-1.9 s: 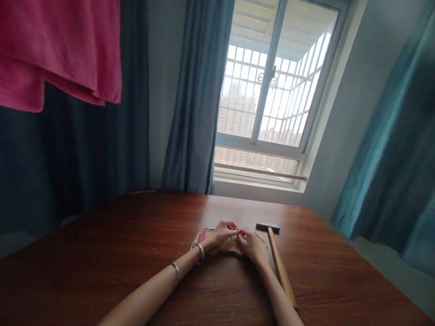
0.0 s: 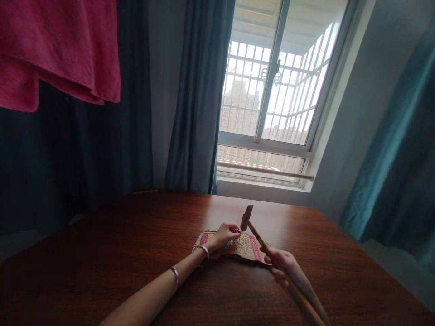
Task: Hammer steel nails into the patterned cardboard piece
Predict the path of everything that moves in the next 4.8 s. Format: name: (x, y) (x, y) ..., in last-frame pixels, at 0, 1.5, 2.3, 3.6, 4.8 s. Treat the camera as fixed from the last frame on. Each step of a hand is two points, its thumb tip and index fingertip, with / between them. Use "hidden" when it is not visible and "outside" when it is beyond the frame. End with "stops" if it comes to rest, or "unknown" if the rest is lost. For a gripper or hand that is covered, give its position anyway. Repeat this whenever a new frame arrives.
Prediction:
wooden-handled hammer: (266, 249) (266, 250) (266, 250) (282, 257) (284, 253)
left hand: (240, 235)/(241, 234) (240, 235)/(241, 235) (240, 236)/(240, 237) (225, 218)/(223, 221) (224, 251)/(226, 234)
right hand: (269, 248)/(265, 255) (268, 249)/(266, 261) (268, 249)/(267, 262) (279, 259)/(275, 259) (286, 258)/(286, 251)

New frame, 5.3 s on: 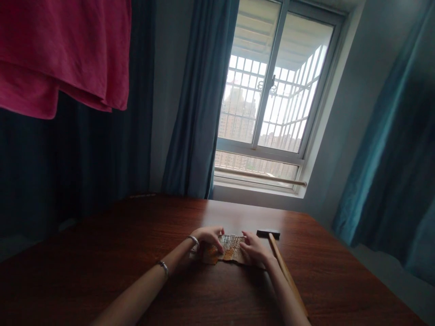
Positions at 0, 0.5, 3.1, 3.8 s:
patterned cardboard piece: (231, 250) (229, 249) (255, 243) (316, 270)
left hand: (221, 254)/(225, 236) (222, 254)/(226, 238) (207, 207)/(207, 208) (237, 237)/(236, 237)
right hand: (242, 244)/(241, 232) (238, 245)/(236, 237) (271, 241)/(265, 237) (332, 276)/(333, 271)

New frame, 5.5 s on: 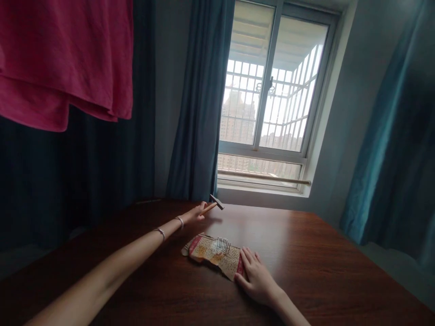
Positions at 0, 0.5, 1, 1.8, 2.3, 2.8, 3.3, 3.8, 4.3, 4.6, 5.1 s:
wooden-handled hammer: (206, 209) (207, 212) (204, 213) (198, 216) stops
patterned cardboard piece: (216, 255) (180, 255) (183, 254) (183, 260) stops
steel nail: hidden hidden hidden hidden hidden hidden hidden hidden hidden (203, 238) (209, 231)
left hand: (203, 218)/(210, 207) (204, 219)/(211, 211) (199, 219)/(203, 214) (187, 219)/(189, 219) (183, 240)/(187, 240) (179, 250)/(182, 249) (180, 250)/(181, 252) (182, 249)/(181, 251) (185, 247)/(184, 249) (189, 240)/(188, 242) (191, 234)/(186, 242)
right hand: (237, 278)/(240, 251) (201, 277)/(202, 246) (201, 276)/(202, 246) (202, 276)/(203, 246) (210, 266)/(209, 243) (201, 247)/(199, 245) (201, 249)/(197, 249) (198, 250)/(194, 250) (201, 246)/(198, 250) (205, 240)/(202, 244) (209, 234)/(207, 239)

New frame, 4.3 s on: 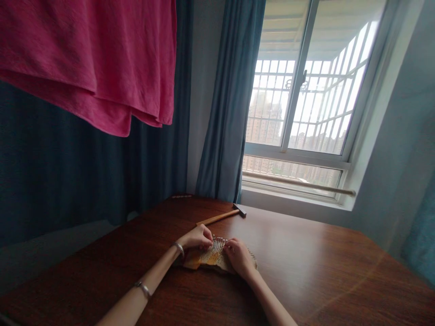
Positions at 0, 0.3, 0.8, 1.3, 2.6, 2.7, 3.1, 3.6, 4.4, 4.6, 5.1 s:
steel nail: hidden hidden hidden hidden hidden (224, 246) (229, 242) (236, 236) (231, 239) hidden hidden
steel nail: hidden hidden hidden hidden hidden hidden (214, 245) (215, 241) (217, 235) hidden hidden
left hand: (213, 245)/(211, 245) (216, 238)/(215, 240) (218, 232)/(213, 239) (218, 232)/(214, 237) (215, 246)/(215, 246) (215, 246)/(215, 246) (214, 245)/(215, 245) (215, 241)/(215, 243) (216, 234)/(214, 238) (217, 237)/(215, 238) (214, 250)/(216, 248)
right hand: (227, 246)/(225, 250) (231, 241)/(229, 244) (234, 235)/(233, 240) (234, 238)/(233, 240) (225, 250)/(224, 250) (225, 248)/(224, 247) (231, 239)/(228, 241) (237, 239)/(236, 243) (236, 239)/(235, 240) (234, 239)/(231, 239) (227, 252)/(222, 250)

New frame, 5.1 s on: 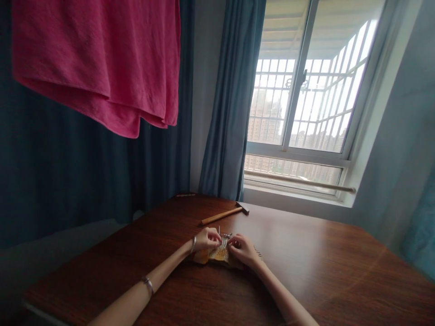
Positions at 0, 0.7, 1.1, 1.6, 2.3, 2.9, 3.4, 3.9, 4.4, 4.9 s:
steel nail: hidden (228, 242) (243, 231) (236, 240) hidden hidden hidden hidden hidden hidden
steel nail: hidden (222, 243) (219, 231) (221, 231) hidden hidden hidden hidden hidden hidden
steel nail: hidden hidden hidden hidden (224, 244) (224, 243) (223, 235) (222, 233) (224, 229) (224, 229)
steel nail: hidden hidden hidden hidden (227, 245) (226, 245) (228, 240) (231, 234) (233, 233) hidden
left hand: (220, 245)/(221, 243) (222, 242)/(222, 244) (220, 229)/(217, 232) (221, 233)/(218, 237) (223, 245)/(224, 243) (225, 244)/(224, 244) (224, 234)/(222, 239) (225, 229)/(220, 238) stops
right hand: (232, 246)/(228, 245) (231, 241)/(230, 244) (242, 235)/(241, 239) (240, 238)/(240, 244) (230, 248)/(227, 247) (228, 244)/(227, 246) (230, 242)/(228, 243) (232, 238)/(229, 240) (237, 230)/(237, 239) (235, 239)/(233, 239)

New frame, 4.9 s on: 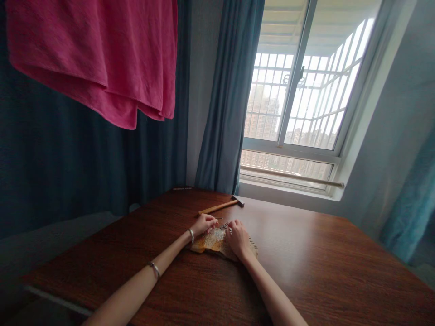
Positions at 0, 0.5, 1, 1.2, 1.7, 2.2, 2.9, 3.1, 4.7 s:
patterned cardboard piece: (219, 243) (219, 248) (220, 255) (220, 255) (229, 256) (260, 247) (262, 245) (262, 244) (254, 243)
left hand: (219, 219)/(218, 225) (218, 234)/(212, 233) (219, 245)/(213, 238) (219, 246)/(214, 236) (232, 244)/(229, 241) (259, 236)/(258, 233) (259, 245)/(259, 232) (259, 248)/(259, 232) (232, 227)/(236, 225)
right hand: (230, 227)/(229, 228) (229, 242)/(235, 240) (225, 245)/(233, 240) (224, 246)/(232, 240) (240, 243)/(242, 240) (267, 234)/(266, 233) (267, 235)/(266, 233) (268, 235)/(267, 232) (270, 236)/(268, 236)

